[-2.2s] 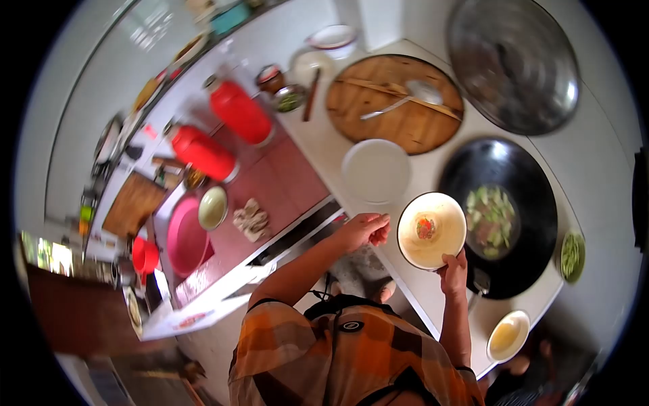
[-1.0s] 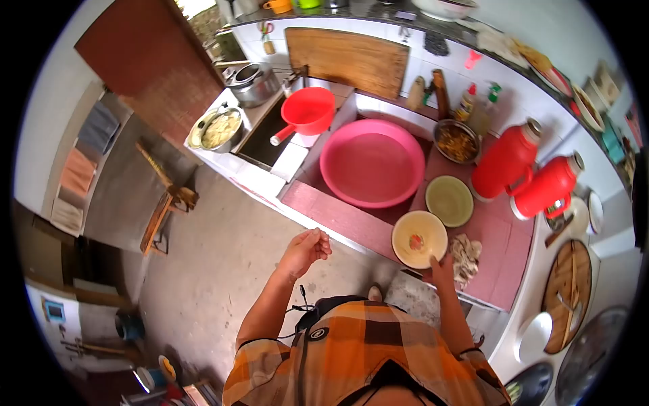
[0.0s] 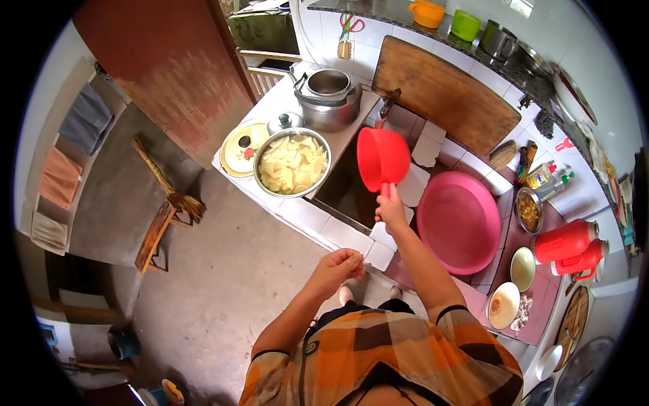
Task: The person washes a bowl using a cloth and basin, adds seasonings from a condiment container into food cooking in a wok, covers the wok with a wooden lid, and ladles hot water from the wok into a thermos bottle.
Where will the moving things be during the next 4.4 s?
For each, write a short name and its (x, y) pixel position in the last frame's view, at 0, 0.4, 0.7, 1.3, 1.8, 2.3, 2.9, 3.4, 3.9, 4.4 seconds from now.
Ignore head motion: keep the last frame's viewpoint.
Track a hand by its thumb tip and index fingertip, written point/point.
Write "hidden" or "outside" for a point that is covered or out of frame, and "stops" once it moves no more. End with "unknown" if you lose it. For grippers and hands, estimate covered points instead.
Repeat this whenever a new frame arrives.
cream enamel bowl with red flower: (503, 306) (503, 306) (503, 306) (503, 306) (503, 306) (514, 309) (522, 311) (528, 312) (528, 312) (524, 310)
red plastic water scoop: (383, 159) (358, 191) (367, 173) (471, 234) (531, 313) (535, 320) (535, 316) (538, 277) (451, 194) (435, 167)
left hand: (357, 256)/(361, 260) (317, 256)/(322, 258) (344, 205)/(347, 204) (469, 240)/(469, 237) (497, 300)/(498, 293) (493, 311)/(497, 310) (494, 309)/(496, 310) (489, 308)/(485, 302) (451, 232)/(449, 236) (428, 181)/(419, 181)
right hand: (380, 198)/(391, 182) (364, 202)/(364, 203) (396, 205)/(392, 198) (490, 297)/(485, 278) (526, 362)/(530, 348) (530, 362)/(533, 351) (520, 360)/(530, 349) (525, 333)/(531, 320) (482, 314)/(478, 309) (501, 325)/(502, 320)

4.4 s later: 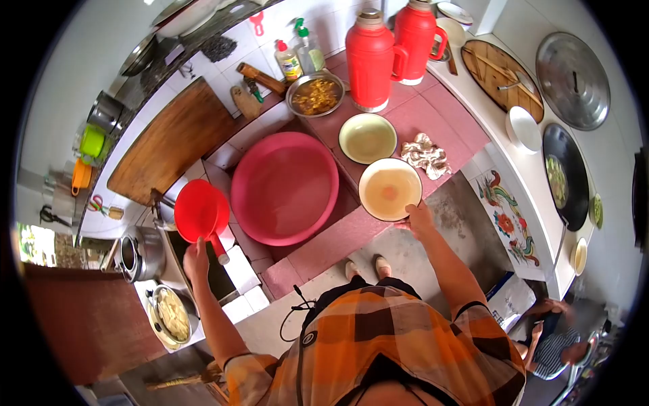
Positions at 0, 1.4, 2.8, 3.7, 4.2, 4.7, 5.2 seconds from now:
cream enamel bowl with red flower: (390, 189) (536, 213) (538, 178) (457, 108) stops
beige dishcloth: (426, 155) (426, 155) (426, 155) (444, 162) (525, 180) (556, 132) (536, 125)
left hand: (199, 239)/(200, 243) (506, 203)/(504, 203) (430, 124)/(430, 127) (452, 143)/(444, 144) (543, 163)/(543, 172) (520, 157)/(516, 155) (522, 138)/(516, 140)
right hand: (407, 206)/(407, 197) (533, 231)/(528, 224) (543, 200)/(537, 194) (472, 121)/(467, 123) (542, 170)/(540, 161) (569, 125)/(569, 121) (540, 126)/(544, 121)

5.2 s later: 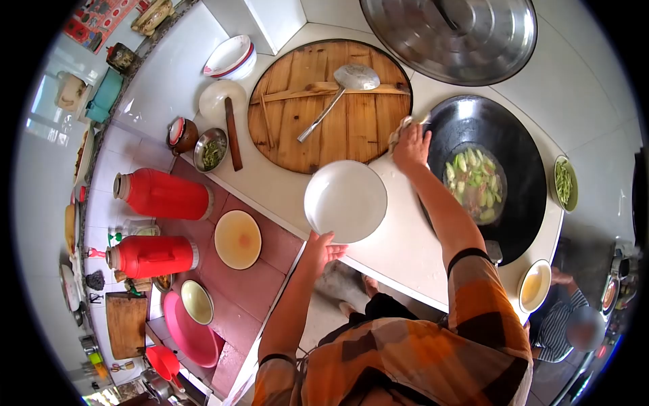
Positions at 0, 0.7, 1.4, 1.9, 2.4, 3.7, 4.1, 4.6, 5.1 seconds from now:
beige dishcloth: (402, 133) (357, 206) (300, 192) (458, 293) (517, 324) (513, 329) stops
large white bowl: (346, 201) (296, 282) (288, 297) (343, 280) (388, 249) (399, 231) stops
small bowl of yellow liquid: (534, 285) (534, 285) (534, 285) (534, 285) (534, 285) (557, 242) stops
long-handled metal spatula: (494, 254) (494, 254) (494, 254) (494, 254) (494, 254) (494, 254) (494, 254) (507, 227) (473, 196)
left hand: (331, 233)/(334, 228) (288, 316)/(283, 300) (285, 333)/(280, 314) (320, 308)/(326, 292) (369, 279)/(371, 264) (356, 282)/(356, 274) (349, 260)/(346, 236) (342, 239)/(344, 220) (343, 239)/(344, 219)
right hand: (401, 143)/(408, 126) (358, 206)/(356, 190) (300, 222)/(300, 201) (451, 308)/(459, 297) (507, 327)/(519, 319) (552, 257)/(550, 253) (483, 340)/(482, 323) (534, 250)/(529, 251) (515, 209)/(509, 208)

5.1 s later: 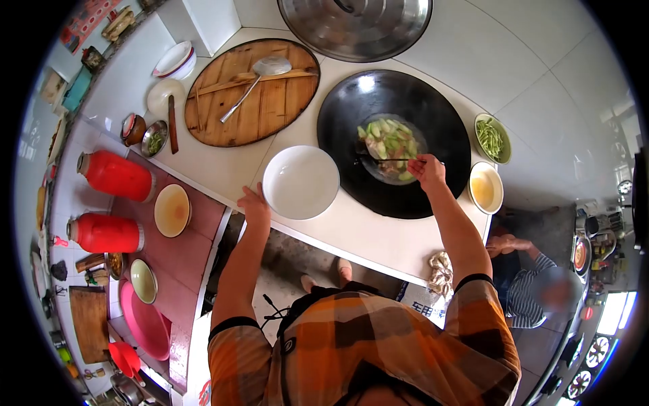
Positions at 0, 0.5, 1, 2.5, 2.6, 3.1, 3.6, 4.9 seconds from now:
long-handled metal spatula: (390, 159) (435, 174) (406, 163) (409, 157) (408, 156) (441, 152) (406, 175) (417, 150)
right hand: (424, 155)/(418, 156) (456, 160)/(452, 164) (422, 164)/(416, 162) (425, 165)/(420, 163) (430, 168)/(424, 166) (449, 170)/(447, 168) (429, 177)/(423, 174) (434, 151)/(429, 151)

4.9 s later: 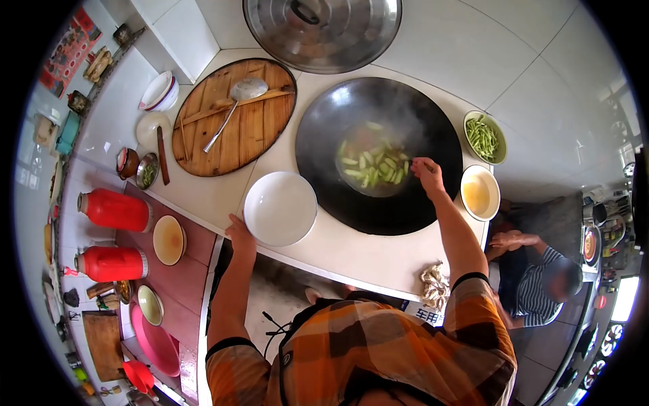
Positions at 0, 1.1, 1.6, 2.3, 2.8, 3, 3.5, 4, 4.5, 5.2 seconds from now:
cream enamel bowl with red flower: (169, 240) (169, 240) (170, 235) (249, 153) (346, 135) (357, 142) (369, 120) (298, 121) (205, 190) (150, 337)
long-handled metal spatula: (404, 159) (415, 166) (386, 188) (405, 174) (432, 167) (435, 178) (446, 174) (438, 162) (404, 215) (387, 271)
left hand: (246, 229)/(241, 212) (197, 252)/(202, 252) (178, 251)/(180, 244) (236, 179)/(245, 172) (336, 153)/(340, 151) (348, 150)/(348, 146) (347, 127)/(346, 104) (289, 146)/(293, 141) (210, 217)/(218, 211) (164, 350)/(163, 342)
right hand: (418, 161)/(414, 161) (430, 175)/(426, 175) (404, 184)/(401, 181) (417, 203)/(413, 202) (445, 193)/(441, 192) (448, 209)/(444, 208) (451, 211)/(450, 208) (448, 181)/(445, 181) (422, 260)/(421, 259) (329, 336)/(314, 325)

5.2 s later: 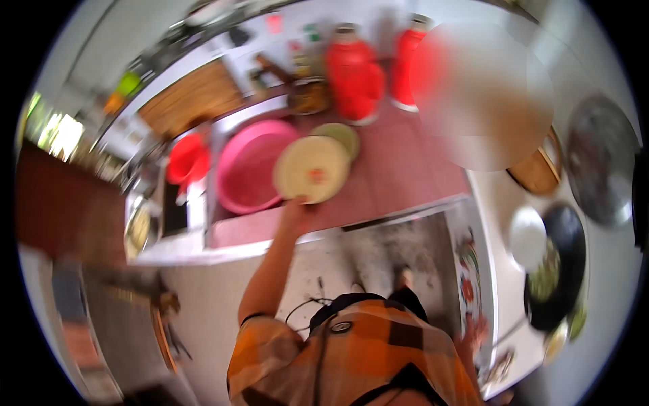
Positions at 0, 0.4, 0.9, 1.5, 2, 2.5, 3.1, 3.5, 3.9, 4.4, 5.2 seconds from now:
cream enamel bowl with red flower: (311, 170) (245, 174) (240, 183) (245, 185) (243, 174) (260, 183) (260, 182) (250, 181) (259, 183) (234, 162) (254, 147)
beige dishcloth: (499, 367) (499, 367) (499, 367) (527, 330) (319, 189) (270, 189) (274, 180) (259, 182) (244, 155) (260, 177) hidden
left hand: (308, 197)/(313, 188) (243, 183)/(250, 177) (234, 191)/(243, 187) (244, 204)/(246, 197) (240, 186)/(233, 184) (256, 189)/(257, 185) (256, 191)/(258, 181) (247, 185)/(245, 166) (252, 177)/(257, 181) (227, 157)/(233, 160) (250, 168)/(253, 164)
right hand: (459, 338)/(471, 323) (434, 356)/(435, 357) (489, 372)/(503, 379) (521, 331)/(531, 328) (329, 184)/(330, 171) (266, 188)/(269, 178) (266, 183)/(266, 180) (254, 175)/(251, 180) (244, 152)/(243, 151) (258, 159)/(254, 163) (284, 203)/(282, 197)

